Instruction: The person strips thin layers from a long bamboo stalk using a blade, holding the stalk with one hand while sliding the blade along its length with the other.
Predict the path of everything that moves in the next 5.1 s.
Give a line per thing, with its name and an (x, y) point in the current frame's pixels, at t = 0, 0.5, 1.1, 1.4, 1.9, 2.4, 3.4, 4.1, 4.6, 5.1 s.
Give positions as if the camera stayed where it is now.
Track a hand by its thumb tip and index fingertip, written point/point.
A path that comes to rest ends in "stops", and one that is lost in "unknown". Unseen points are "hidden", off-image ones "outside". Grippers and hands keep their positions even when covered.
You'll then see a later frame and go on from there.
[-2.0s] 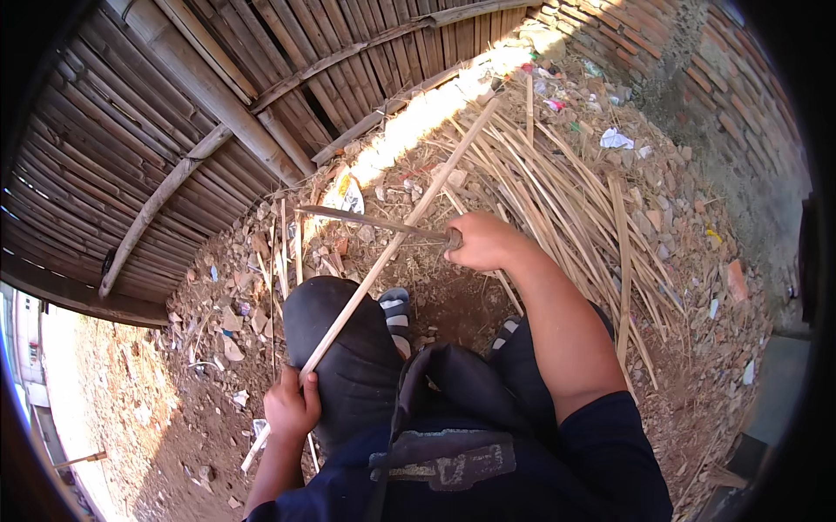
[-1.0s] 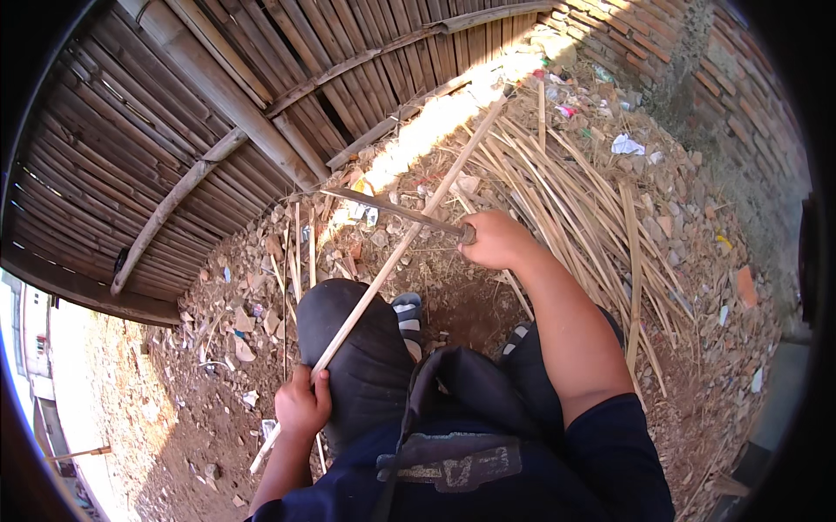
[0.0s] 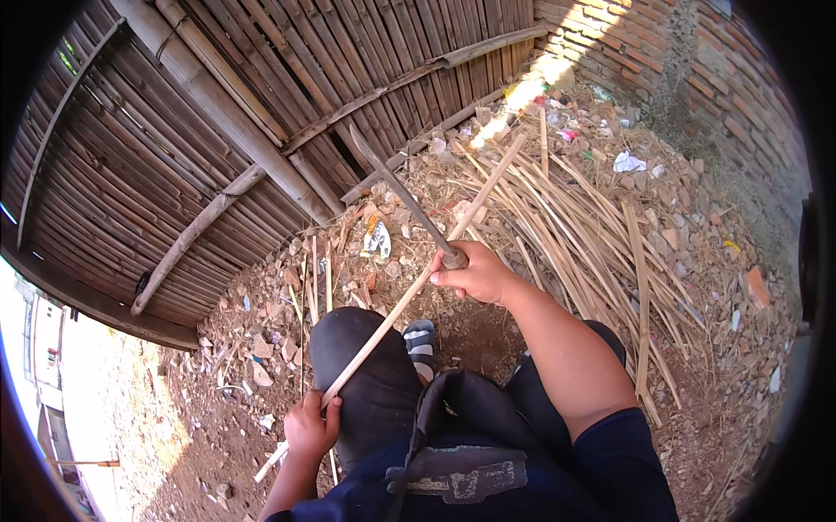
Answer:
long pale bamboo strip: (410, 295) (422, 279) (439, 266) (436, 254) (440, 263) (420, 243) (426, 253) (429, 263) stops
machete with dark blade: (406, 198) (468, 145) (386, 290) (397, 262) (408, 249) (376, 283) (372, 285) (377, 295) (399, 252) (394, 247)
left hand: (339, 401)/(321, 399) (317, 430)/(307, 438) (340, 407)/(327, 417) (345, 393)/(331, 404) (343, 392)/(327, 402) (337, 392)/(326, 405) (333, 390)/(320, 403) (329, 399)/(320, 397) (338, 392)/(326, 396) (338, 391)/(326, 392)
right hand: (434, 278)/(438, 272) (472, 224)/(478, 223) (452, 308)/(460, 285) (460, 286)/(472, 271) (471, 279)/(477, 268) (447, 305)/(447, 291) (443, 299)/(445, 287) (450, 304)/(449, 287) (459, 284)/(459, 268) (455, 281)/(462, 269)

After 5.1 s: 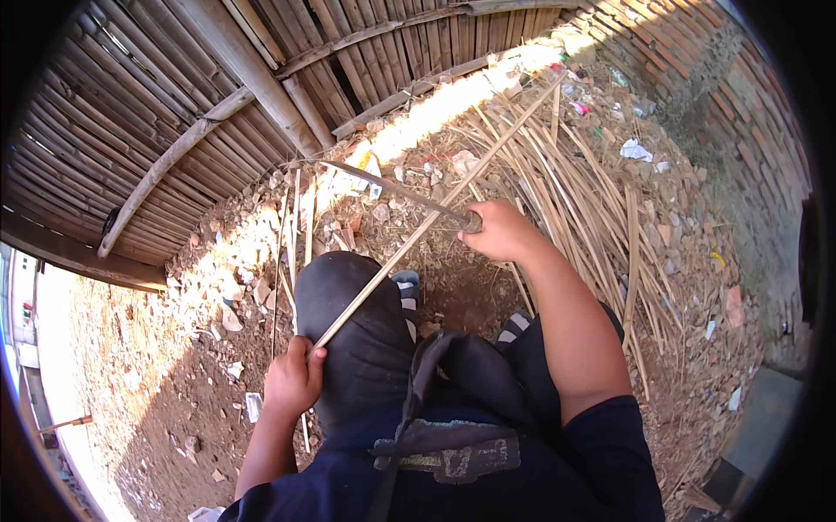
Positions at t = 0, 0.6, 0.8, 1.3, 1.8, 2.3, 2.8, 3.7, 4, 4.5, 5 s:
machete with dark blade: (397, 191) (408, 178) (370, 241) (385, 210) (417, 168) (450, 163) (428, 154) (371, 226) (387, 202) (380, 219) (361, 248)
right hand: (462, 237)/(469, 225) (467, 230)/(471, 214) (450, 262)/(452, 242) (460, 247)/(459, 235) (466, 230)/(467, 220) (477, 222)/(478, 212) (469, 220)/(475, 213) (459, 249)/(460, 238) (464, 242)/(467, 233) (452, 255)/(454, 238) (445, 261)/(448, 247)

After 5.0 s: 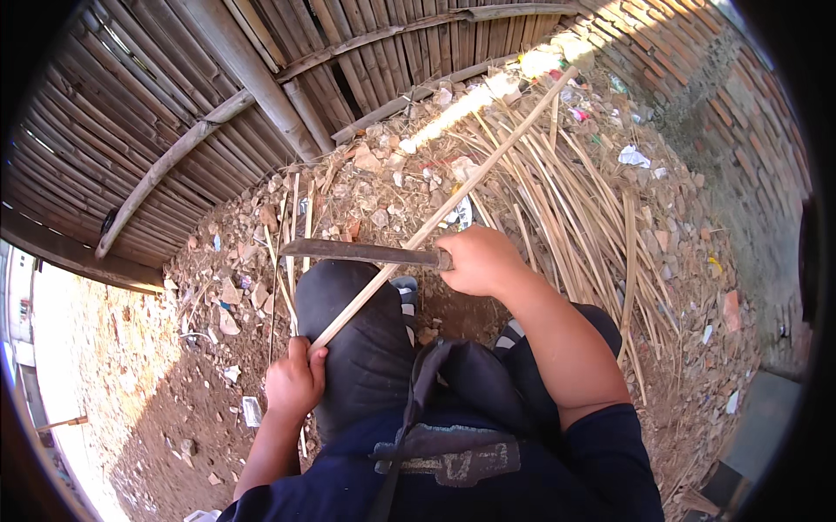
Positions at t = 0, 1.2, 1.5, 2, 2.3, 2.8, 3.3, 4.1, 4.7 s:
long pale bamboo strip: (443, 211) (439, 197) (438, 196) (425, 181) (427, 179) (424, 194) (425, 201) (430, 207) (436, 228)
machete with dark blade: (364, 252) (360, 256) (376, 266) (360, 250) (368, 228) (370, 230) (362, 219) (418, 170) (357, 264)
right hand: (448, 268)/(451, 254) (444, 275)/(445, 258) (461, 266)/(463, 247) (447, 268)/(447, 257) (447, 260)/(450, 243) (446, 253)/(449, 243) (446, 254)/(442, 233) (473, 232)/(475, 220) (449, 267)/(447, 253)

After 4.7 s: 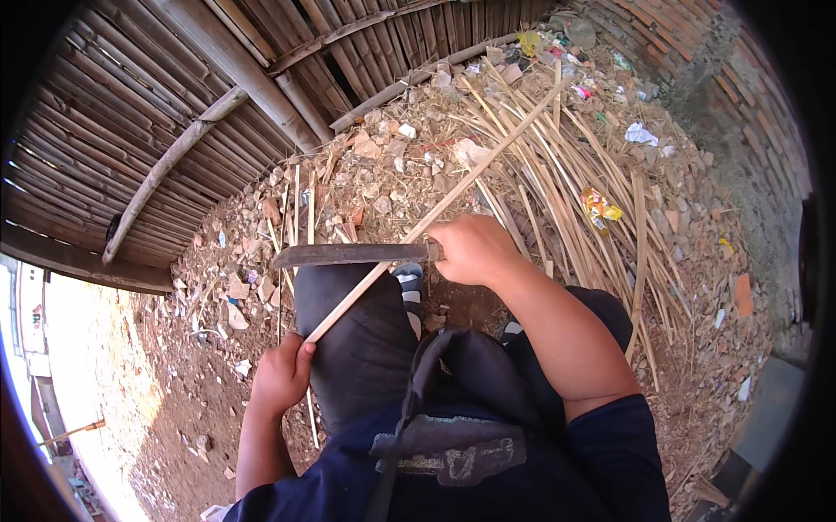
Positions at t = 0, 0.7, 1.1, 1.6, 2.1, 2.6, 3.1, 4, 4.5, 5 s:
long pale bamboo strip: (435, 213) (425, 192) (419, 174) (425, 171) (429, 184) (430, 194) (430, 192) (428, 176) (435, 175) (442, 201)
machete with dark blade: (355, 253) (365, 206) (337, 248) (367, 197) (397, 172) (380, 190) (360, 211) (379, 199) (380, 186) (394, 189)
right hand: (449, 253)/(447, 238) (448, 244)/(451, 234) (431, 257)/(431, 244) (444, 246)/(445, 234) (461, 225)/(462, 216) (459, 234)/(461, 221) (448, 243)/(450, 231) (461, 236)/(463, 224) (458, 228)/(463, 212) (469, 229)/(478, 212)

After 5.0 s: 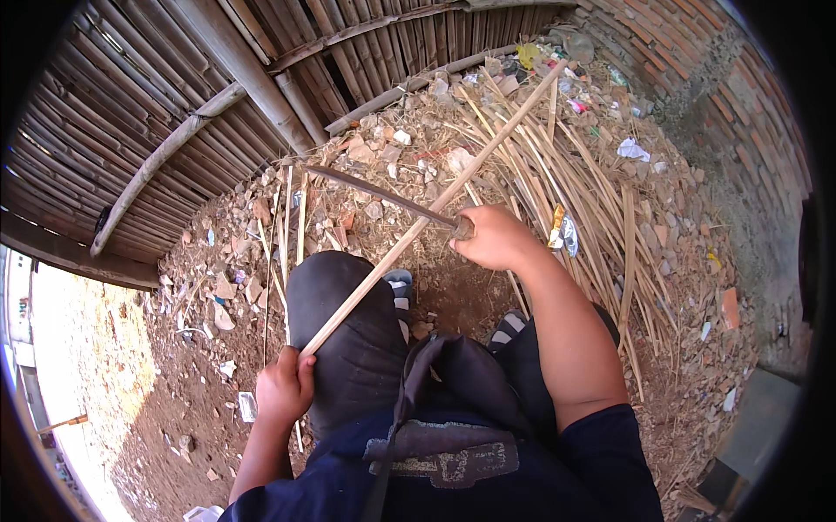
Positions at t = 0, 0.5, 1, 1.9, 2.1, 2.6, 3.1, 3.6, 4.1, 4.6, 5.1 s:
long pale bamboo strip: (435, 209) (432, 201) (430, 190) (433, 200) (432, 199) (427, 189) (428, 185) (428, 182) (432, 179) (433, 185) (429, 191)
machete with dark blade: (388, 196) (368, 239) (357, 259) (372, 206) (402, 185) (378, 207) (362, 229) (370, 207) (404, 164) (415, 156) (411, 161)
right hand: (462, 239)/(471, 222) (460, 247)/(460, 228) (452, 255)/(453, 243) (456, 244)/(457, 230) (470, 236)/(471, 224) (462, 241)/(458, 227) (456, 246)/(455, 233) (455, 240)/(456, 225) (471, 227)/(474, 214) (471, 222)/(473, 210) (470, 222)/(471, 204)

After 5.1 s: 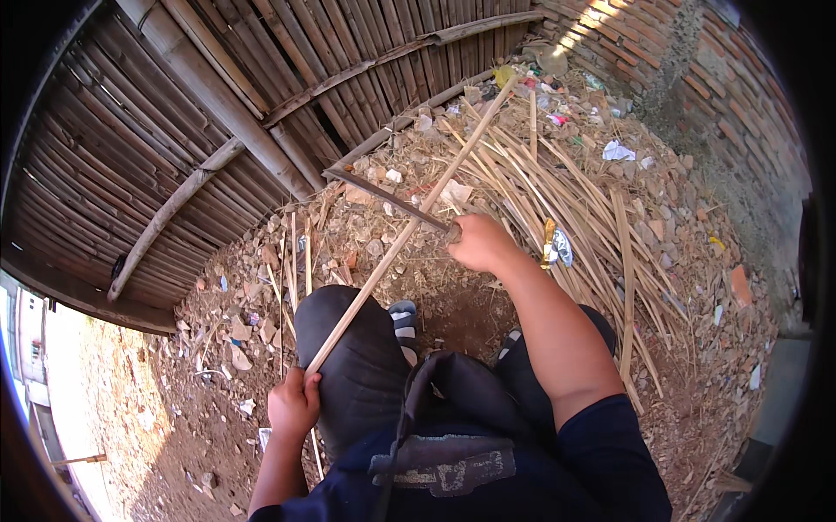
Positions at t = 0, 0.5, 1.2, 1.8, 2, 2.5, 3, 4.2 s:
machete with dark blade: (392, 200) (390, 205) (393, 199) (385, 212) (376, 221) (382, 214) (403, 188) (387, 191)

